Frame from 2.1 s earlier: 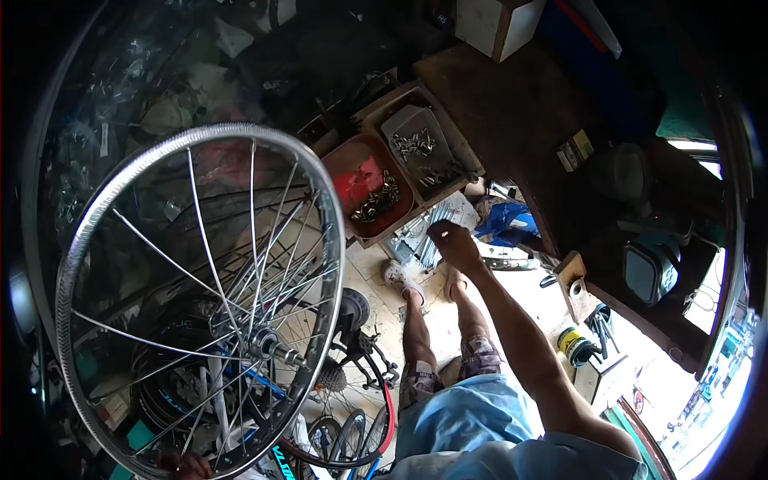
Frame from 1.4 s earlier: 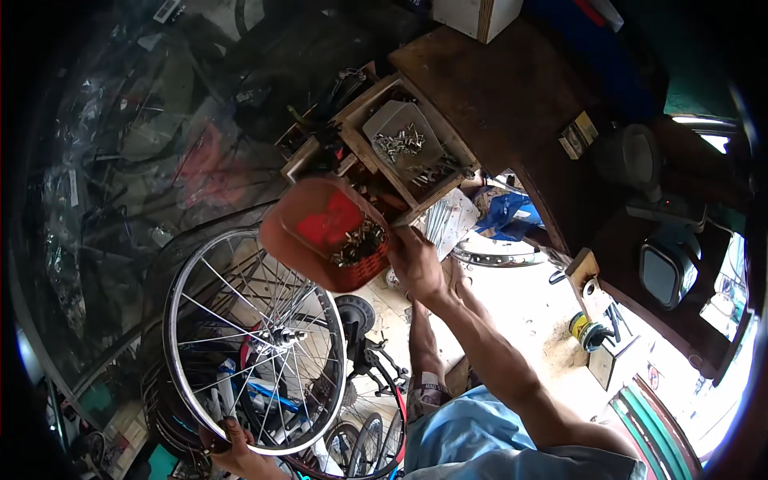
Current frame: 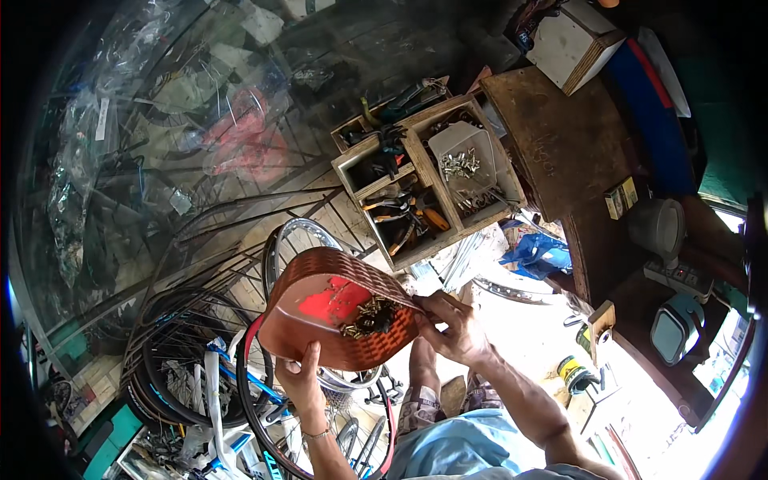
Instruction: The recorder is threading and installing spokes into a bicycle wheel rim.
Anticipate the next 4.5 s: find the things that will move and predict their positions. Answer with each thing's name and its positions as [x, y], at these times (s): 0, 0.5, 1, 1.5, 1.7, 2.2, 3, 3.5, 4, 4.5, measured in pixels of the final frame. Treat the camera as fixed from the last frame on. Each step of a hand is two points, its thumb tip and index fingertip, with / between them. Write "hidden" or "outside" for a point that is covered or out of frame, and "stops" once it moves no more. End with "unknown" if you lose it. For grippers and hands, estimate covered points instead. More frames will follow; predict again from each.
silver spoked bicycle wheel: [314, 258] [321, 287] [327, 291] [334, 291] [337, 300] [338, 295] [325, 301] [314, 306] stops
red-brown woven-pattern tub of spoke nipples: [340, 310] [350, 297] [354, 291] [358, 288] [352, 292] [350, 288] [337, 299] [324, 299] stops
translucent plastic tub of silver spoke nipples: [463, 160] [463, 160] [469, 166] [477, 199] [439, 251] [349, 315] [328, 322] [318, 324] stops
orange and black pliers: [390, 209] [390, 209] [390, 209] [390, 209] [390, 209] [390, 209] [390, 209] [390, 209] [380, 210] [432, 177]
left hand: [305, 351]/[304, 350] [313, 323]/[315, 320] [319, 315]/[322, 314] [322, 313]/[324, 313] [318, 316]/[321, 317] [315, 329]/[307, 317] [302, 339]/[285, 327] [292, 343]/[276, 335] [300, 338]/[286, 328] [298, 341]/[286, 337]
right hand: [426, 320]/[421, 302] [488, 182]/[499, 165] [503, 173]/[501, 166] [508, 216]/[504, 211] [488, 271]/[483, 260] [400, 325]/[394, 312] [470, 189]/[470, 171] [446, 200]/[443, 187] [392, 221]/[388, 209] [436, 195]/[437, 182]

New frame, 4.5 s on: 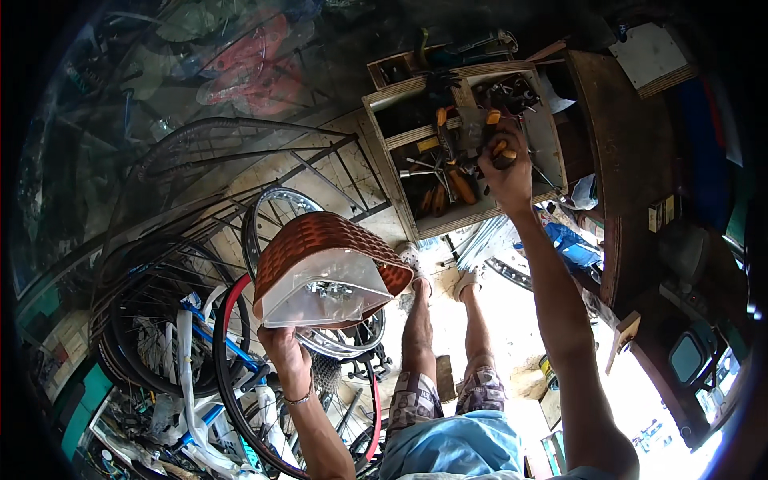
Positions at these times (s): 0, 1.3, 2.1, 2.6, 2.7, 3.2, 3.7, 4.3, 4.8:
silver spoked bicycle wheel: [313, 274] [319, 262] [328, 256] [330, 256] [331, 259] [350, 260] [375, 251] [357, 266] [356, 259]
red-brown woven-pattern tub of spoke nipples: [330, 260] [347, 254] [349, 251] [352, 251] [352, 251] [379, 253] [510, 231] [673, 143] [686, 142]
translucent plastic tub of silver spoke nipples: [324, 289] [342, 286] [344, 283] [354, 284] [354, 285] [386, 285] [522, 252] [687, 149] [692, 138]
left hand: [293, 315]/[277, 307] [308, 308]/[296, 298] [305, 305]/[302, 293] [309, 307]/[309, 298] [310, 308]/[311, 302] [333, 300]/[331, 301] [326, 305]/[324, 328] [299, 298]/[311, 316] [295, 303]/[309, 316]
right hand: [482, 160]/[488, 145] [419, 120]/[435, 102] [379, 149]/[391, 119] [382, 280]/[396, 222] [388, 279]/[397, 223] [435, 265]/[440, 220] [563, 258]/[561, 229] [694, 186]/[685, 180] [705, 202]/[707, 202]

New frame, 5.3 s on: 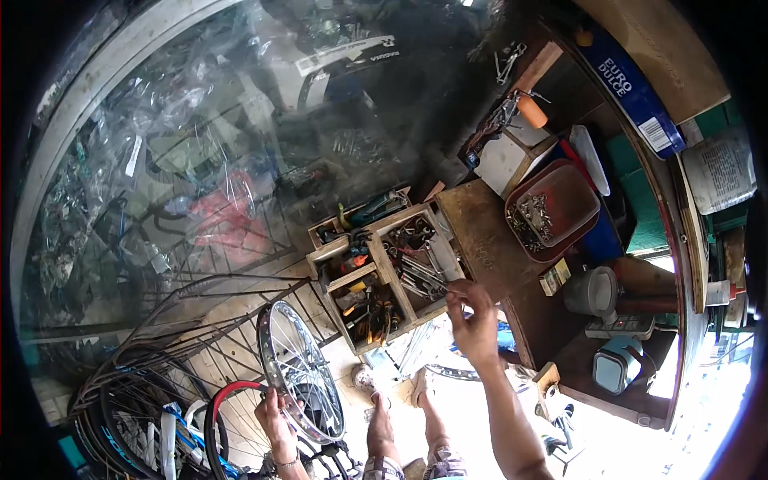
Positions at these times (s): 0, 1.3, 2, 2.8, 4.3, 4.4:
silver spoked bicycle wheel: [301, 372] [292, 375] [302, 374] [318, 368] [309, 368] [310, 367]
orange and black pliers: hidden [434, 296] [340, 329] [352, 323] stops
left hand: [270, 392]/[281, 404] [261, 399]/[269, 400] [264, 394]/[273, 396] [269, 391]/[275, 389] [265, 399]/[272, 396] [265, 397]/[273, 395]
right hand: [456, 299]/[454, 289] [423, 293]/[427, 298] [354, 325]/[363, 316] [409, 304]/[405, 288] [420, 274]/[417, 268] [418, 270]/[413, 267]

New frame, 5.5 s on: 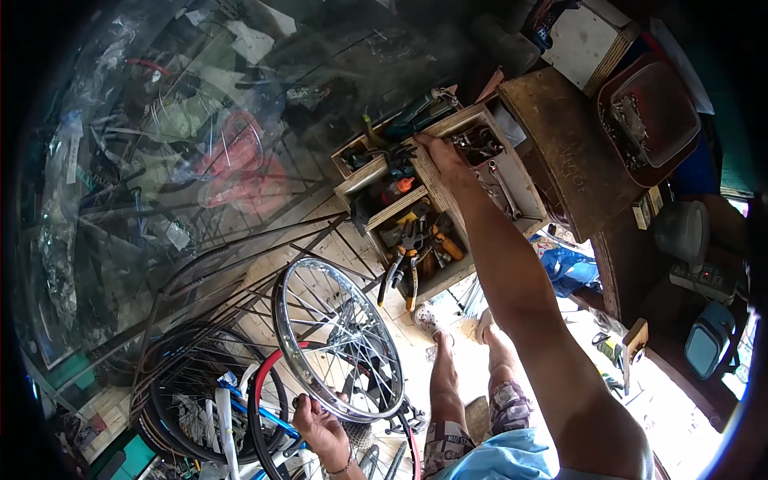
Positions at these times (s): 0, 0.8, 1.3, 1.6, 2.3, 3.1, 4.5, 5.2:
silver spoked bicycle wheel: [338, 338] [342, 341] [342, 343] [347, 343] [340, 349] [337, 344] [310, 222] [284, 148]
round metal spoke wrench: hidden [297, 410] [296, 412] [299, 418] [295, 417] [295, 416] hidden [175, 66]
left hand: [303, 401]/[316, 408] [303, 408]/[313, 401] [299, 407]/[309, 403] [299, 412]/[307, 408] stops
right hand: [415, 147]/[415, 150] [432, 153]/[438, 153] [458, 158]/[460, 143] [450, 152]/[458, 133] [465, 135]/[474, 134] [438, 155]/[437, 149] [552, 363]/[551, 368] [540, 398]/[536, 396]

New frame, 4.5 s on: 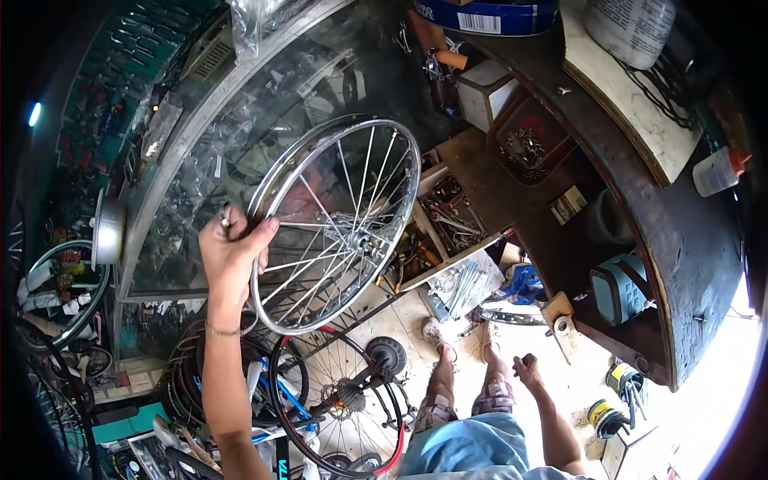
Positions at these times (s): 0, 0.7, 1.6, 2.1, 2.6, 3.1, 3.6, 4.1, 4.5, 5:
silver spoked bicycle wheel: [337, 226] [344, 191] [341, 158] stops
round metal spoke wrench: [226, 220] [286, 149] [566, 328] [564, 362] [523, 467] outside [471, 479] outside [378, 422] [396, 406]
red and black bicycle wheel with orange hub: [337, 401] [337, 401] [337, 401] [337, 401] [337, 401] [337, 401] [337, 401] [351, 385] [355, 383] [360, 375]
left hand: [270, 226]/[234, 242] [302, 148]/[290, 155] [564, 345]/[563, 337] [571, 366]/[568, 353] [526, 458]/[540, 461] outside/[544, 477] outside/[470, 477] outside [374, 424]/[373, 423] [398, 410]/[397, 405]
right hand: [516, 359]/[518, 366] [509, 395]/[511, 399] [546, 448]/[539, 454] [537, 468]/[531, 472] [572, 468]/[563, 459] [522, 440]/[518, 433] [410, 434]/[411, 427] [396, 428]/[395, 427] [395, 423]/[393, 422] [407, 413]/[404, 409]

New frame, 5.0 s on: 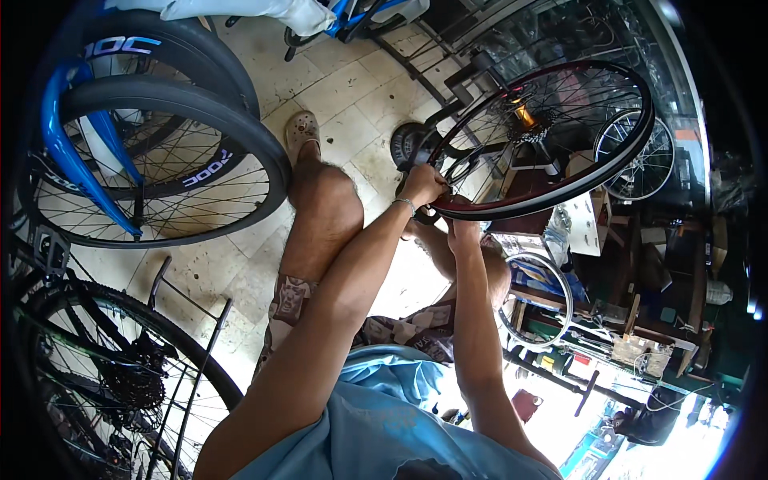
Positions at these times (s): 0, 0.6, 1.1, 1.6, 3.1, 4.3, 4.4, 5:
left hand: [441, 188]/[443, 185] [432, 183]/[440, 180] [433, 184]/[435, 185] [435, 183]/[438, 184] [419, 164]/[418, 156] [440, 191]/[446, 192] stops
right hand: [451, 207]/[452, 199] [443, 196]/[440, 189] [455, 193]/[448, 187] [457, 190]/[449, 188] [471, 185]/[459, 184] [452, 196]/[448, 193] [451, 195]/[446, 191] [454, 191]/[447, 185]

